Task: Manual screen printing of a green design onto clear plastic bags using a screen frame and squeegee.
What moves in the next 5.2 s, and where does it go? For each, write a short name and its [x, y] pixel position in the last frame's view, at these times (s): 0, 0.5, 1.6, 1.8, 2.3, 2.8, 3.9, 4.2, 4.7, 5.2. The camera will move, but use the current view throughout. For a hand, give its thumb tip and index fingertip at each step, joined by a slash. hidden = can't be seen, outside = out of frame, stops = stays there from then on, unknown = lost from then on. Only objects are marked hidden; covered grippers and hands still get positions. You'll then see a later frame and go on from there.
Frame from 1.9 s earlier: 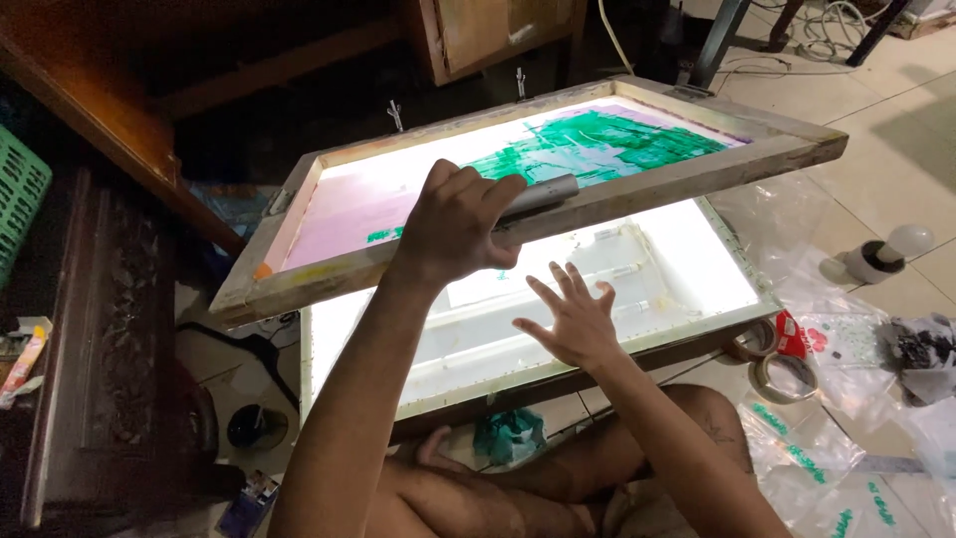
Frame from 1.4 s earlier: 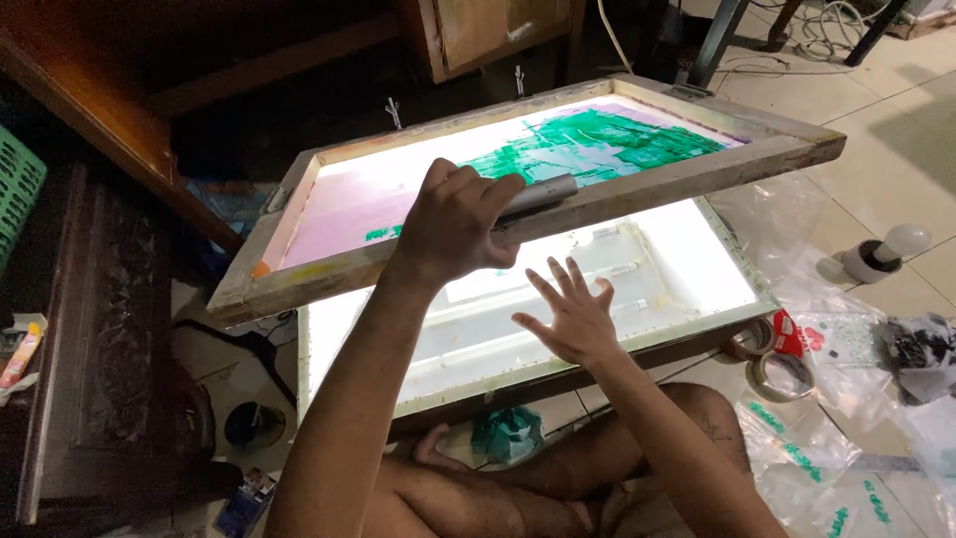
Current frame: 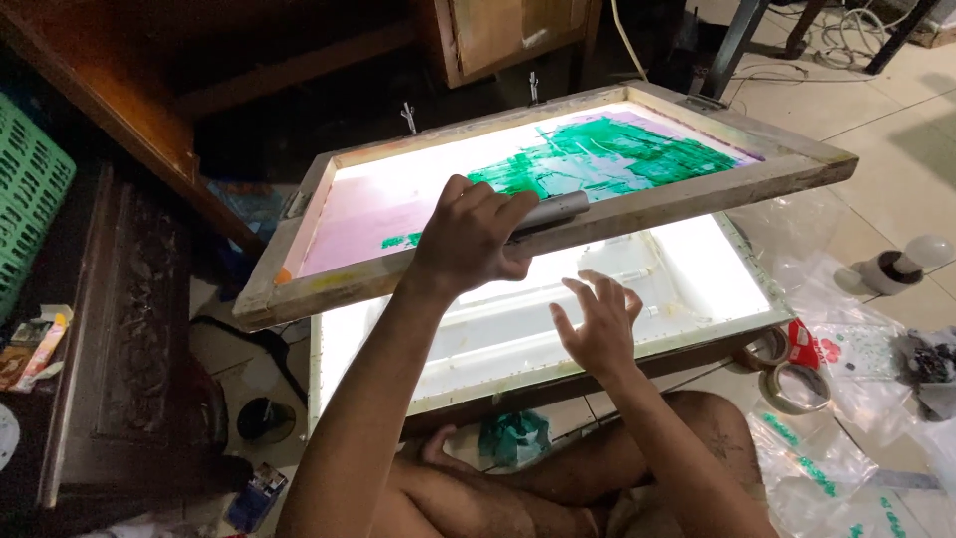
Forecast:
wooden screen printing frame: [527, 187] [528, 185] [523, 188] [526, 186] [527, 185] [525, 189] [524, 223] [519, 232] [507, 226] [507, 226]
metal squeegee: [544, 211] [543, 209] [544, 211] [545, 210] [545, 210] [543, 215] [531, 279] [528, 289] [514, 282] [509, 285]
left hand: [515, 247]/[530, 199] [513, 245]/[528, 201] [514, 247]/[533, 198] [517, 244]/[533, 200] [516, 245]/[533, 199] [514, 250]/[530, 204] [527, 306]/[535, 276] [521, 317]/[531, 293] [519, 315]/[524, 293] [515, 321]/[514, 297]
right hand: [548, 309]/[562, 277] [526, 315]/[546, 283] [525, 315]/[547, 282] [526, 315]/[547, 282] [526, 316]/[548, 282] [525, 317]/[550, 272] [594, 379]/[604, 359] [588, 376]/[595, 358] [562, 314]/[535, 288] [546, 310]/[512, 293]

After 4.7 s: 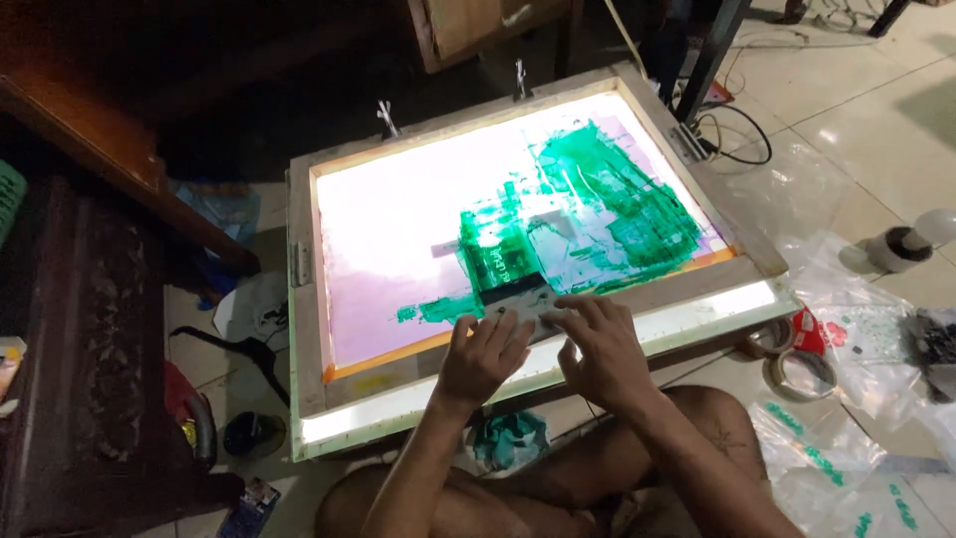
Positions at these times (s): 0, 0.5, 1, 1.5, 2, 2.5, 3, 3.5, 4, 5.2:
metal squeegee: [520, 306] [514, 308] [525, 287] [512, 286] [524, 288] [489, 219] [496, 223] [531, 306] [509, 239] [494, 257]
left hand: [526, 339]/[530, 317] [521, 343]/[519, 321] [513, 394]/[511, 397] [572, 472]/[576, 466] [547, 385]/[545, 362] [542, 364]/[534, 332] [534, 356]/[529, 334] [533, 348]/[531, 347] [537, 352]/[532, 346] [539, 356]/[535, 327]
right hand: [570, 338]/[542, 314] [552, 334]/[518, 317] [543, 293]/[530, 276] [524, 289]/[507, 269] [540, 281]/[530, 274] [510, 222]/[497, 212] [512, 224]/[497, 218] [547, 301]/[526, 297] [529, 239]/[517, 236] [508, 247]/[514, 267]

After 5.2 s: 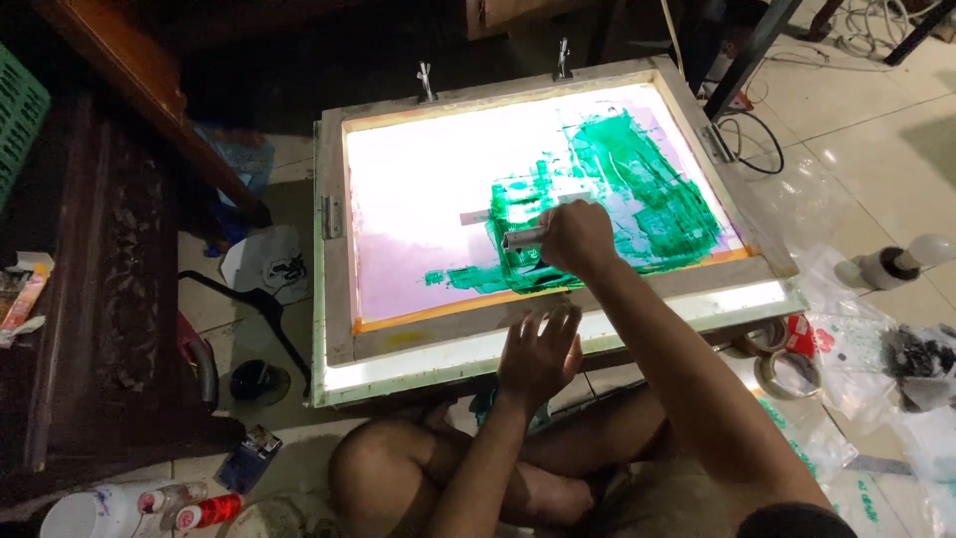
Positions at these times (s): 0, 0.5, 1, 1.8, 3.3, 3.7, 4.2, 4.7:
wooden screen printing frame: [535, 209] [535, 209] [535, 209] [535, 209] [563, 198] [555, 198] [547, 205] [549, 209]
metal squeegee: [538, 236] [549, 284] [548, 296] [561, 294] [584, 238] [578, 242] [568, 254] [547, 277]
clear plastic bag: hidden hidden hidden hidden [572, 290] [579, 312] [573, 315] [586, 325]
left hand: [574, 335]/[575, 307] [573, 341]/[576, 311] [567, 349]/[564, 336] [544, 328]/[568, 291] [549, 276]/[608, 216] [544, 277]/[604, 220] [538, 285]/[597, 236] [535, 295]/[586, 258]
right hand: [553, 228]/[556, 247] [560, 286]/[564, 289] [570, 301]/[548, 293] [606, 322]/[615, 321] [619, 281]/[610, 284] [620, 321]/[625, 305] [611, 299]/[622, 299] [618, 314]/[623, 310]

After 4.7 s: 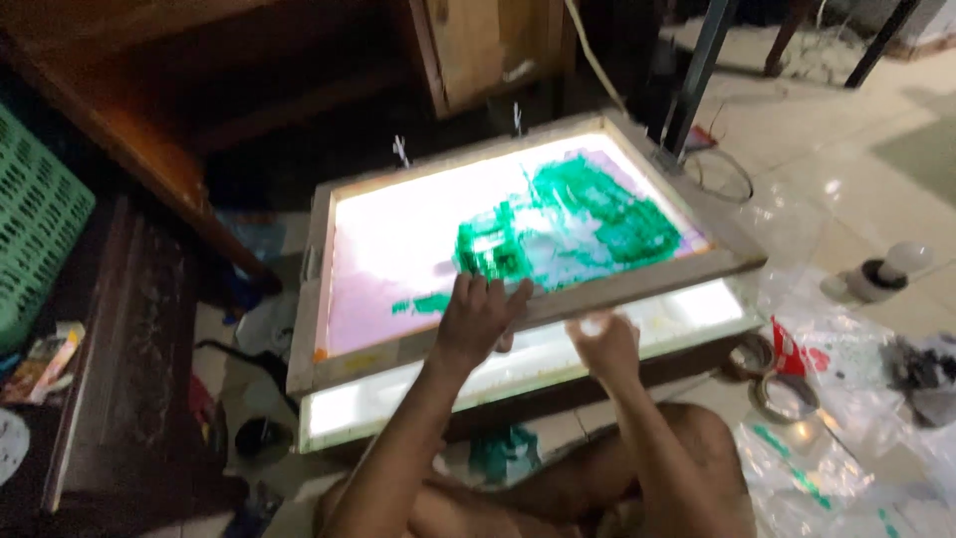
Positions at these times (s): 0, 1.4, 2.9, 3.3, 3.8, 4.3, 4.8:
metal squeegee: [499, 296] [490, 295] [480, 279] [490, 294] [504, 310] [495, 317] [500, 320]
clear plastic bag: [545, 341] outside outside outside hidden hidden hidden
clear plastic bag: hidden hidden hidden hidden [759, 422] [531, 360] [567, 353]
left hand: [493, 315]/[528, 273] [486, 331]/[492, 283] [471, 313]/[485, 273] [485, 328]/[488, 288] [498, 322]/[516, 300] [504, 315]/[517, 305] [503, 340]/[519, 309]
right hand: [574, 327]/[581, 324] outside outside outside [756, 406]/[764, 397] [581, 327]/[577, 322] [610, 311]/[604, 316]

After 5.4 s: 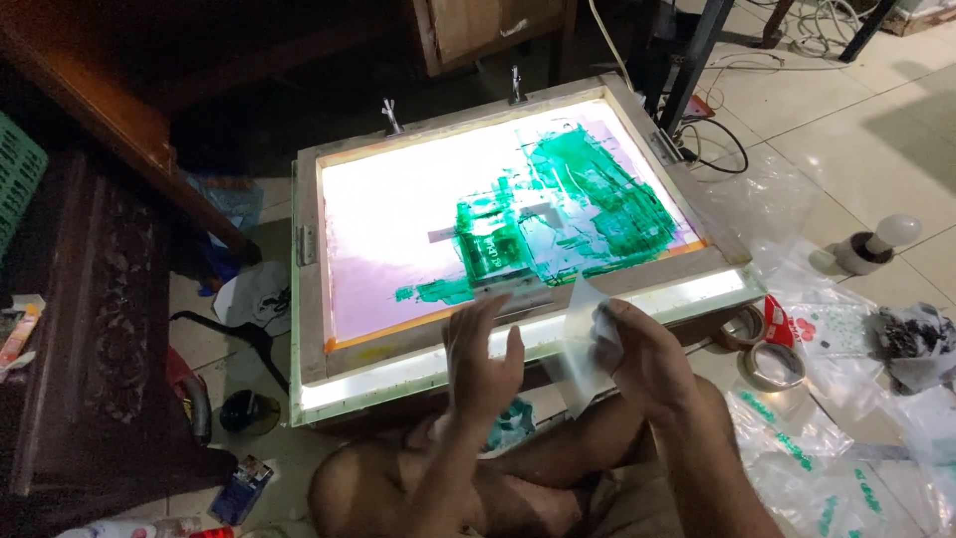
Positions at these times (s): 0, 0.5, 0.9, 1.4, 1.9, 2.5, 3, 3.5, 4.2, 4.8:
wooden screen printing frame: [500, 221] [500, 221] [500, 221] [500, 221] [500, 221] [500, 221] [500, 221] [500, 221] [506, 212] [522, 205]
metal squeegee: [511, 291] [511, 291] [511, 291] [511, 291] [511, 291] [511, 291] [511, 291] [511, 291] [510, 281] [513, 247]
clear plastic bag: [580, 344] [546, 364] [540, 387] [537, 389] [531, 409] [537, 384] [505, 382] [508, 370] [528, 358] [530, 333]
left hand: [517, 332]/[509, 294] [487, 369]/[506, 356] [484, 372]/[500, 363] [460, 379]/[465, 376] [517, 426]/[497, 393] [484, 410]/[483, 398] [457, 377]/[460, 382] [494, 390]/[466, 383] [507, 308]/[537, 271] [491, 280]/[554, 214]
right hand: [615, 307]/[609, 315] [577, 404]/[573, 396] [602, 366]/[585, 362] [611, 352]/[606, 350] [571, 400]/[563, 392] [597, 346]/[591, 351] [522, 412]/[526, 360] [541, 363]/[531, 344] [550, 367]/[537, 341] [529, 348]/[534, 326]

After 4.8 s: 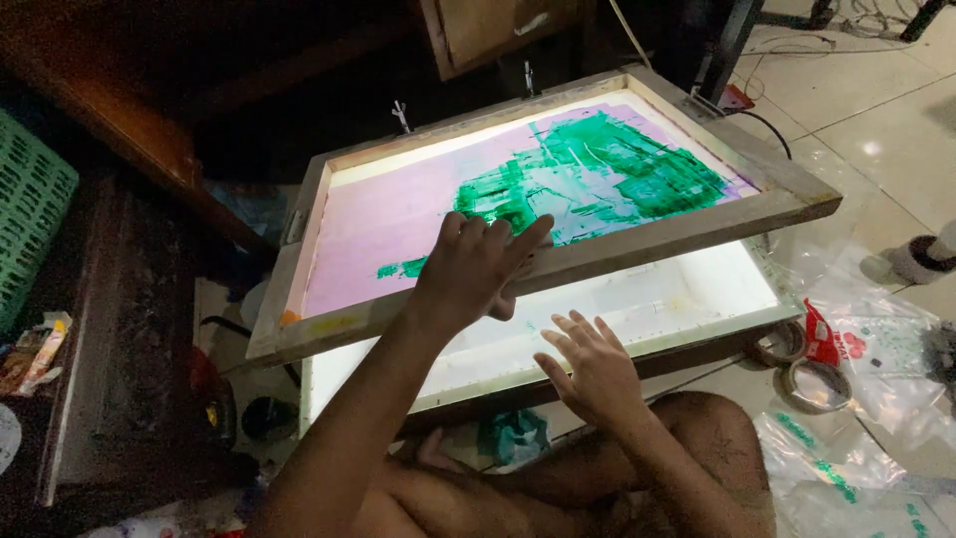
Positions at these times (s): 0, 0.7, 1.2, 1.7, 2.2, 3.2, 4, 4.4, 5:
metal squeegee: [511, 247] [519, 227] [526, 220] [524, 223] [526, 231] stops
clear plastic bag: [535, 341] [523, 339] [527, 333] [509, 302] stops
left hand: [491, 283]/[553, 210] [494, 273]/[556, 190] [492, 265]/[558, 186] [488, 271]/[557, 187] [491, 269]/[560, 191] [491, 270]/[555, 193] stops
right hand: [533, 357]/[541, 333] [544, 381]/[536, 367] [527, 358]/[526, 325] [489, 290]/[503, 264] [524, 318]/[523, 289] [521, 307]/[541, 277] [519, 307]/[543, 277] stops

